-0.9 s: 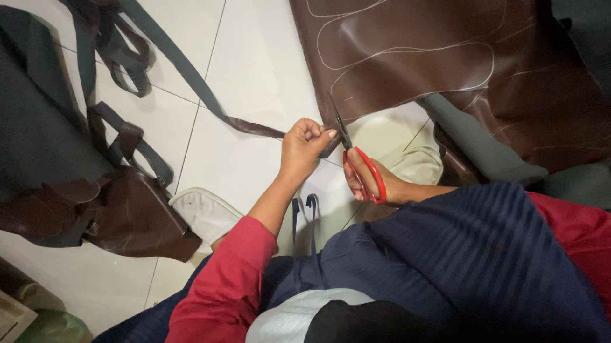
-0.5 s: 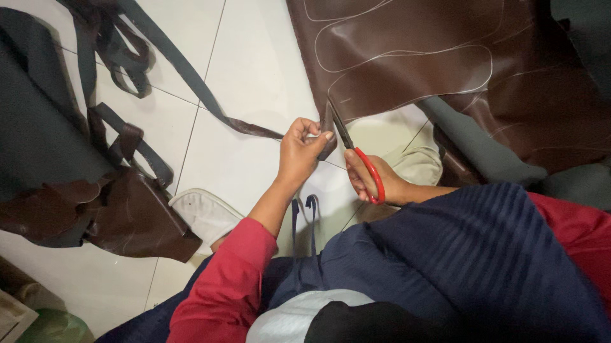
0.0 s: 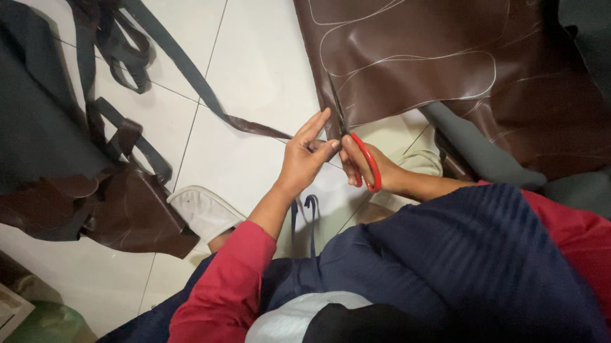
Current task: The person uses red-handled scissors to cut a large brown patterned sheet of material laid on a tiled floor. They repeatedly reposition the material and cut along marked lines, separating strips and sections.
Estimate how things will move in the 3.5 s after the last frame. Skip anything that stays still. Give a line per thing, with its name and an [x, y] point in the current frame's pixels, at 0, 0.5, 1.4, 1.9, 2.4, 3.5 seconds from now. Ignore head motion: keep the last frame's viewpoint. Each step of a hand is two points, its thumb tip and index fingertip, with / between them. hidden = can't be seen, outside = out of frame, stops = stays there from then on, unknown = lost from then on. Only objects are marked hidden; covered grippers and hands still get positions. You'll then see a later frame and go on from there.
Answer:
red-handled scissors: [350, 140] [353, 140] [353, 113] [356, 100] [358, 78] [355, 44]
large brown sheet with marked outlines: [441, 65] [440, 67] [440, 57] [444, 50] [448, 38] [458, 24]
long brown and grey strip: [254, 128] [255, 128] [256, 128] [262, 127] [274, 128] [282, 132]
left hand: [337, 145]/[329, 110] [335, 147]/[325, 112] [338, 157]/[330, 123] [345, 162]/[338, 129] [351, 164]/[346, 132] [352, 170]/[346, 139]
right hand: [349, 136]/[346, 162] [348, 137]/[358, 168] [349, 112]/[348, 139] [351, 100]/[351, 126] [353, 79]/[356, 108] [347, 47]/[352, 79]

